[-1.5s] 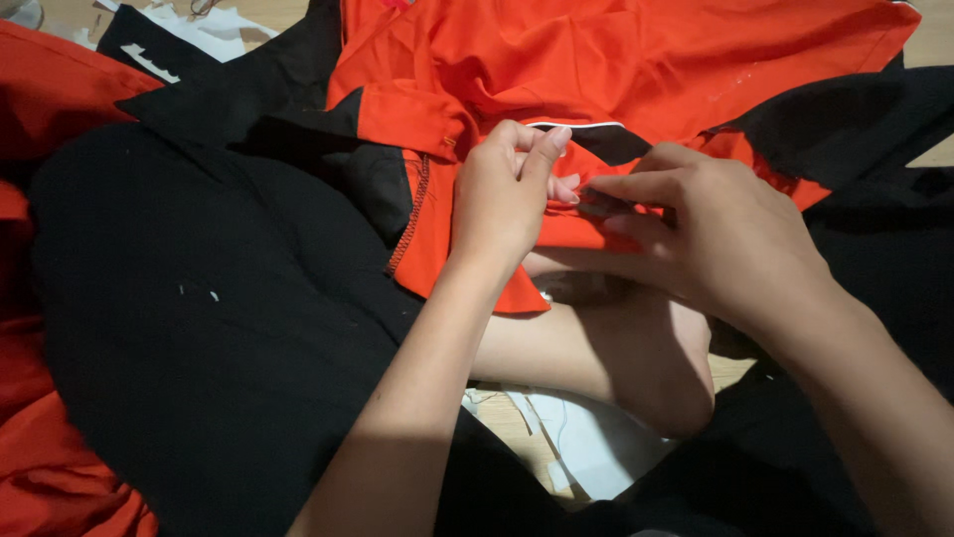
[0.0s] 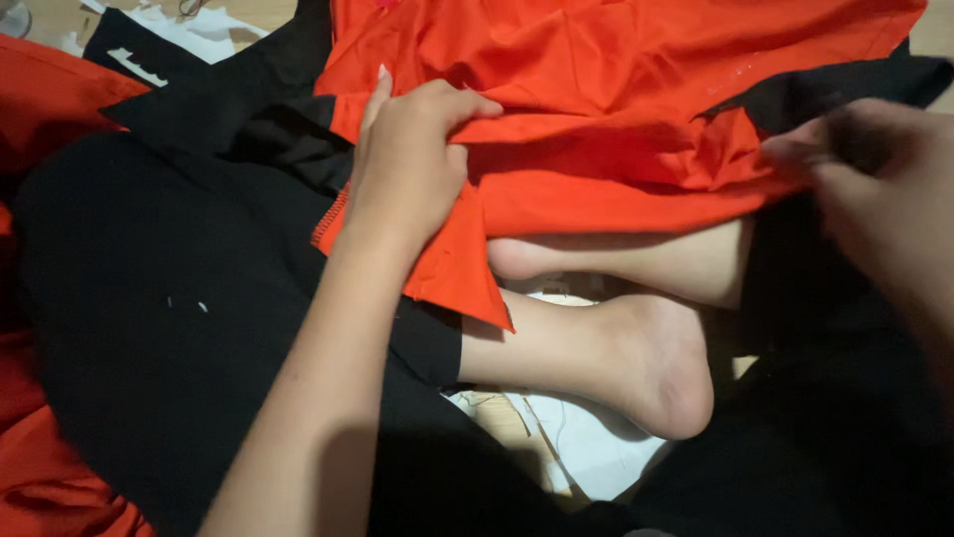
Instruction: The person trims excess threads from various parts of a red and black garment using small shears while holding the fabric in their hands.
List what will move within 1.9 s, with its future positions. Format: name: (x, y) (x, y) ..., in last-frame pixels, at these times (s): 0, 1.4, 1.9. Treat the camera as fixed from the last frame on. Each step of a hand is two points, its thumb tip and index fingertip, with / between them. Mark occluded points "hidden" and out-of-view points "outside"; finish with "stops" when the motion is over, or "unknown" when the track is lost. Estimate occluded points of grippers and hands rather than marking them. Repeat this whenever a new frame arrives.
red and black garment: (574, 127) (585, 161) (577, 159)
small thread shears: (817, 158) (919, 124) hidden
left hand: (434, 145)/(497, 108) (450, 154)/(427, 164) (446, 133)/(422, 174)
right hand: (771, 141)/(779, 157) (820, 145)/(870, 174) (766, 154)/(828, 94)

